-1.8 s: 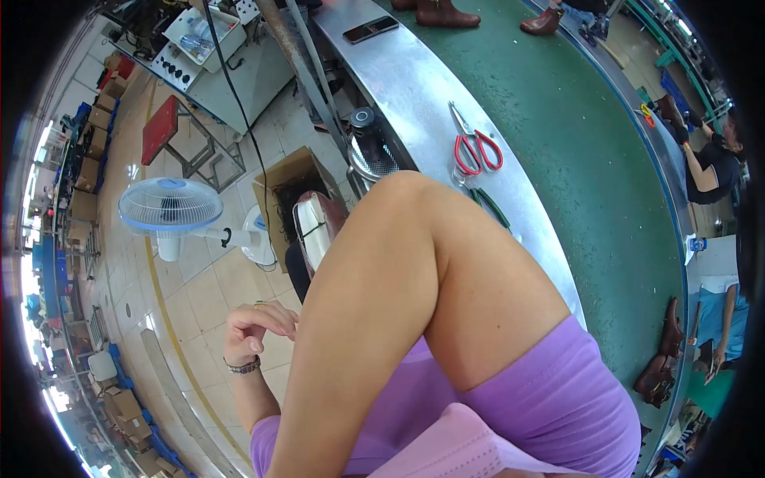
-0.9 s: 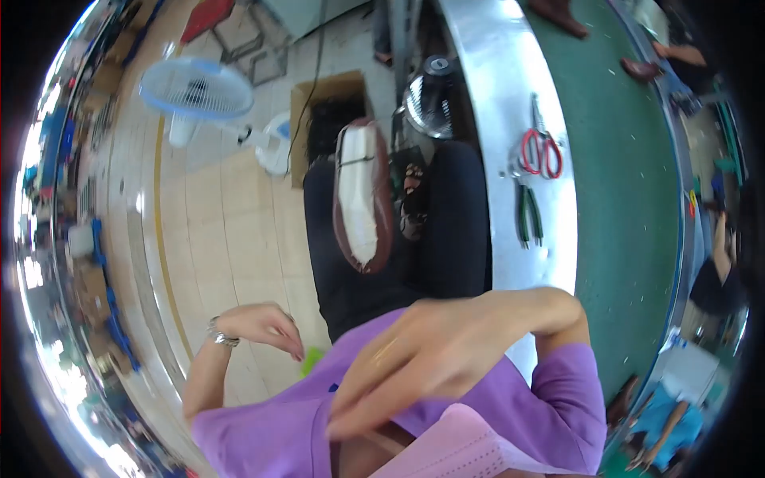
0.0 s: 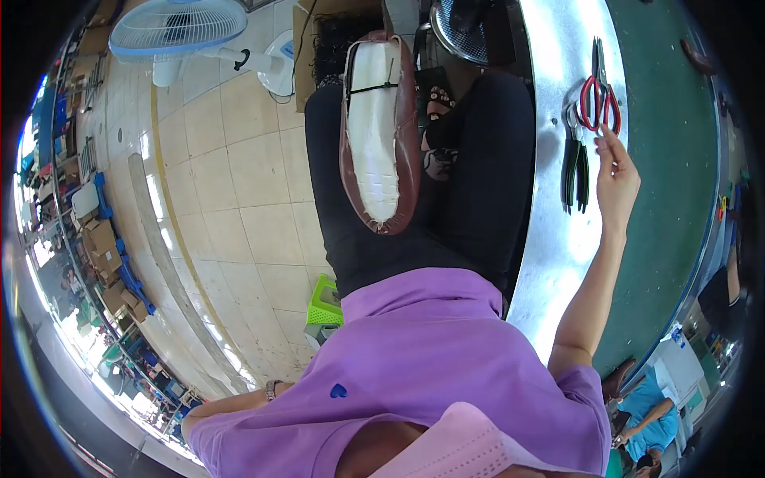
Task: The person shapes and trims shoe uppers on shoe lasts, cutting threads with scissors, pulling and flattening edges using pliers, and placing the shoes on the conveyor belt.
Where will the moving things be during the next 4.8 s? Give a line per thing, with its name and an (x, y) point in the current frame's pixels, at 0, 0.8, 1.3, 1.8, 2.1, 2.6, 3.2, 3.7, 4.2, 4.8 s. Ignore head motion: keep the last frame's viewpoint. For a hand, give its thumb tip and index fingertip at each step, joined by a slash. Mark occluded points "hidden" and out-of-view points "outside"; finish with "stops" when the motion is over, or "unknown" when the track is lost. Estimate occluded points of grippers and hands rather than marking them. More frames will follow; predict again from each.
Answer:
red-handled scissors: (599, 93) (621, 115) (510, 222) (474, 257) (449, 250) (404, 196) (568, 143) (607, 75) stops
green-handled lasting pliers: (574, 158) (574, 158) (574, 158) (574, 158) (574, 158) (574, 158) (574, 158) (574, 158) (574, 139) (396, 127)
brown leather boot on a last: (379, 131) (374, 141) (361, 156) (361, 156) (361, 156) (378, 133) (363, 136) (351, 156) (381, 136) (413, 134)
black binding thread: (373, 87) (373, 87) (373, 87) (373, 87) (373, 87) (373, 87) (297, 73) (206, 71) hidden hidden
left hand: (315, 385)/(326, 379) (380, 122)/(340, 60) (390, 320)/(400, 301) (370, 315)/(379, 307) unknown
right hand: (604, 145)/(604, 127) (618, 108)/(613, 116) (567, 277)/(480, 219) (512, 290)/(455, 255) (477, 261)/(431, 256) (424, 165)/(396, 222) (559, 154)/(568, 153) (602, 92)/(614, 78) (568, 155)/(589, 144) (462, 165)/(390, 109)

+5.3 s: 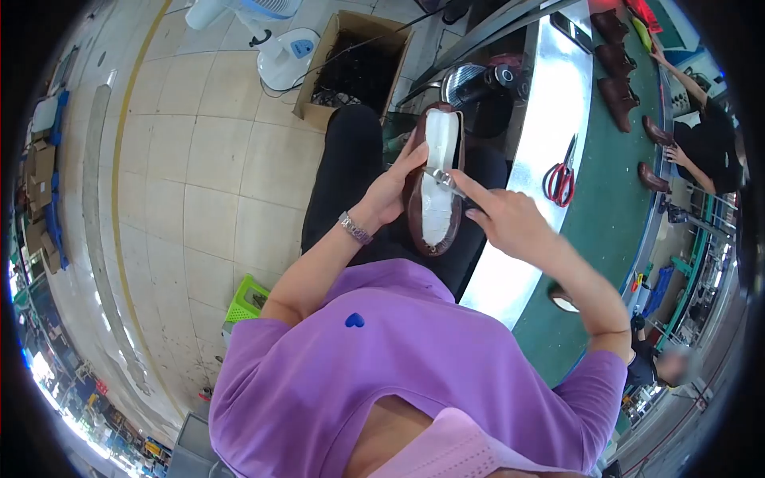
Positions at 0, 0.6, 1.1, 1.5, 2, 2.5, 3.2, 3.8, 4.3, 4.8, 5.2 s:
green-handled lasting pliers: (452, 184) (441, 141) (425, 157) (412, 180) (431, 236) (538, 202) (524, 188) (536, 164) (536, 142) (527, 135) (502, 135)
brown leather boot on a last: (435, 179) (418, 179) (422, 176) (420, 174) (426, 174) (490, 149) (483, 151) (480, 138) stops
left hand: (424, 147)/(430, 132) (426, 157)/(423, 135) (408, 172)/(409, 153) (417, 229)/(422, 205) (425, 228)/(434, 215) (507, 152)/(519, 121) (479, 172)/(504, 136) (484, 159)/(500, 124) (479, 162)/(493, 131) (484, 160)/(491, 130) (459, 146)/(469, 117)
right hand: (477, 215)/(452, 173) (460, 148)/(423, 115) (447, 182)/(412, 139) (443, 210)/(403, 158) (446, 250)/(393, 238) (521, 213)/(540, 178) (504, 196)/(519, 167) (524, 177)/(533, 140) (521, 163)/(536, 129) (509, 163)/(532, 118) (497, 165)/(502, 114)

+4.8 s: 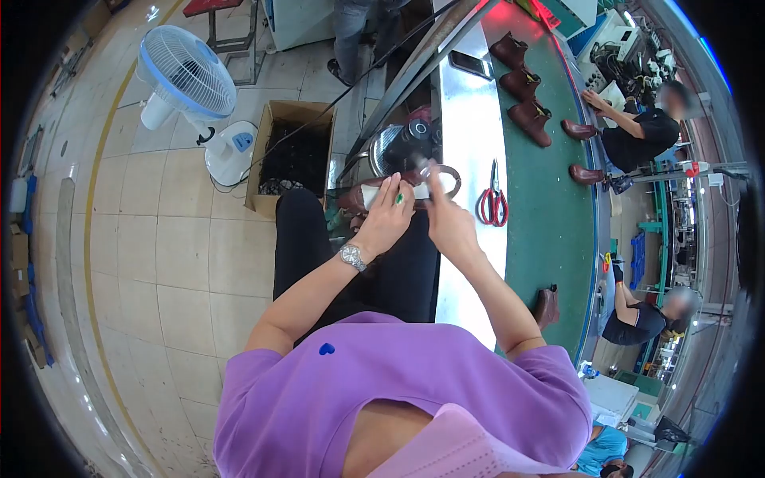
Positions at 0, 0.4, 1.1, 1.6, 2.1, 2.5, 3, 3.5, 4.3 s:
green-handled lasting pliers: (430, 179) (409, 186) (420, 184) (456, 257) (484, 284) (511, 283) (471, 297) (485, 251) (415, 182)
brown leather boot on a last: (402, 191) (403, 190) (401, 204) (382, 242) (470, 210) (492, 227) (397, 231) (355, 244) (366, 236)
left hand: (410, 211)/(408, 184) (384, 206)/(386, 179) (379, 216)/(360, 148) (397, 239)/(378, 204) (458, 252)/(465, 174) (479, 262)/(496, 197) (399, 273)/(384, 199) (370, 230)/(358, 215) (378, 222)/(360, 200)
right hand: (429, 207)/(437, 162) (419, 211)/(410, 168) (426, 212)/(421, 166) (449, 267)/(473, 235) (487, 276)/(483, 273) (506, 283)/(510, 259) (460, 282)/(473, 265) (502, 229)/(490, 213) (419, 164)/(398, 178)

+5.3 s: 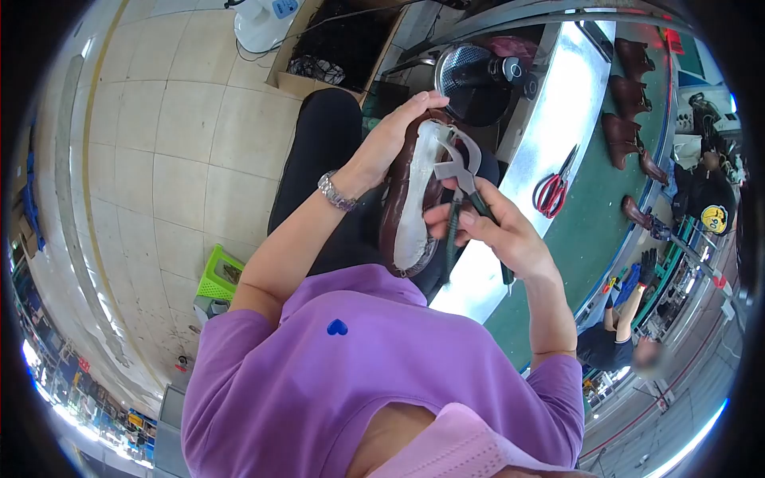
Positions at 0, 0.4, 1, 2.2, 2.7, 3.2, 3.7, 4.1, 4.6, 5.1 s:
green-handled lasting pliers: (465, 191) (463, 180) (525, 125) (429, 254) (420, 290) (412, 294) (408, 292) (418, 282) (411, 286) (409, 286)
brown leather boot on a last: (416, 195) (419, 195) (416, 192) (397, 243) (396, 254) (393, 261) (393, 257) (389, 246) (388, 258) (393, 255)
left hand: (421, 97)/(451, 107) (419, 91)/(453, 113) (439, 142)/(450, 112) (394, 269)/(406, 204) (417, 241)/(412, 229) (409, 244)/(403, 241) (412, 245)/(403, 235) (400, 220)/(399, 227) (406, 246)/(402, 236) (411, 238)/(402, 235)
right hand: (465, 209)/(447, 184) (456, 189)/(450, 182) (492, 165)/(525, 102) (395, 295)/(420, 253) (414, 305)/(412, 290) (403, 302)/(406, 290) (396, 299)/(411, 290) (406, 291)/(413, 287) (396, 296)/(409, 289) (395, 293)/(414, 285)

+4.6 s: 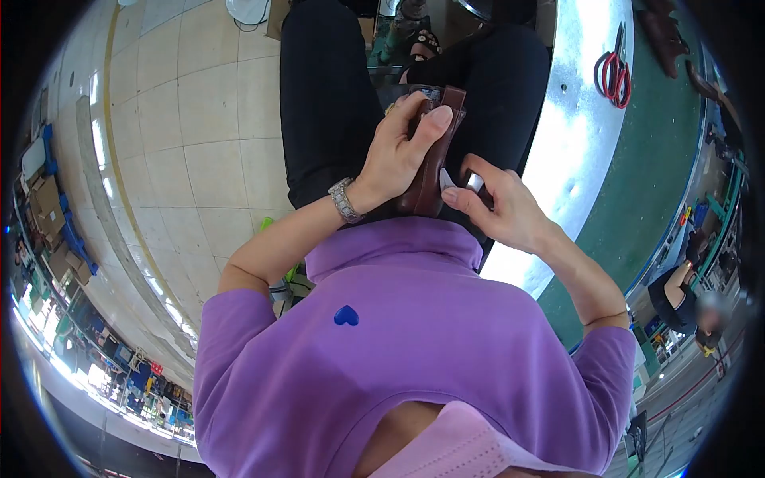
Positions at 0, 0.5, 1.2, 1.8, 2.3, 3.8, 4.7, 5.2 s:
green-handled lasting pliers: (469, 191) (466, 192) (565, 164) (563, 189) (563, 189) (563, 189) (558, 187) (516, 22)
brown leather boot on a last: (429, 153) (434, 148) (430, 125) (426, 142) (568, 99) (635, 209) stops
brown leather boot on a last: (663, 42) (663, 42) (663, 42) (663, 42) (663, 42) (495, 59) (367, 77) (438, 81)
black binding thread: hidden hidden hidden hidden hidden (597, 246) (385, 36) outside
left hand: (442, 114)/(441, 117) (447, 102)/(440, 114) (417, 61)/(450, 78) (456, 134)/(448, 99) outside (582, 174)/(649, 56) (410, 47)/(397, 25) outside
right hand: (445, 196)/(464, 189) (443, 193)/(471, 181) (567, 183)/(578, 158) (438, 187)/(468, 112) (586, 201)/(631, 146) unknown

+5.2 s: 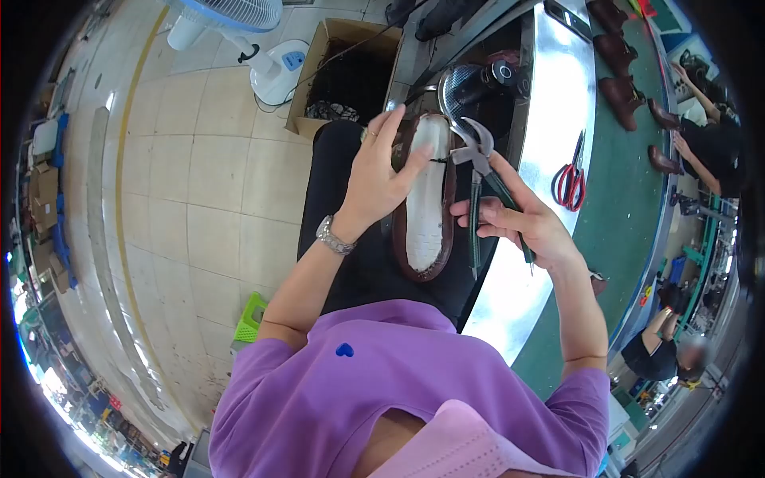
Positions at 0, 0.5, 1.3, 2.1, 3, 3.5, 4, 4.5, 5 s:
red-handled scissors: (571, 180) (571, 180) (571, 180) (578, 179) (384, 259) (552, 227) (551, 210) stops
green-handled lasting pliers: (482, 182) (472, 171) (465, 107) (521, 240) (521, 240) (521, 240) (522, 236) (462, 207) (442, 210)
brown leather boot on a last: (424, 197) (434, 199) (429, 196) (410, 191) (430, 197) (427, 201) (424, 202) (419, 204) (426, 198)
black binding thread: (436, 160) (427, 160) (429, 160) (430, 158) (426, 156) (383, 107) (335, 59) hidden hidden
left hand: (424, 150)/(399, 110) (413, 129)/(417, 114) (408, 135)/(416, 118) (417, 130)/(440, 108) (398, 189)/(398, 190) (442, 165)/(447, 152) (320, 88)/(318, 70) (400, 203)/(387, 210) (405, 161)/(412, 139)
right hand: (490, 205)/(487, 156) (465, 191)/(474, 144) (468, 156)/(453, 92) (566, 191)/(581, 190) (463, 243)/(434, 272) (544, 226)/(556, 223) (512, 247)/(530, 235) (482, 236)/(460, 181) (461, 237)/(438, 190)

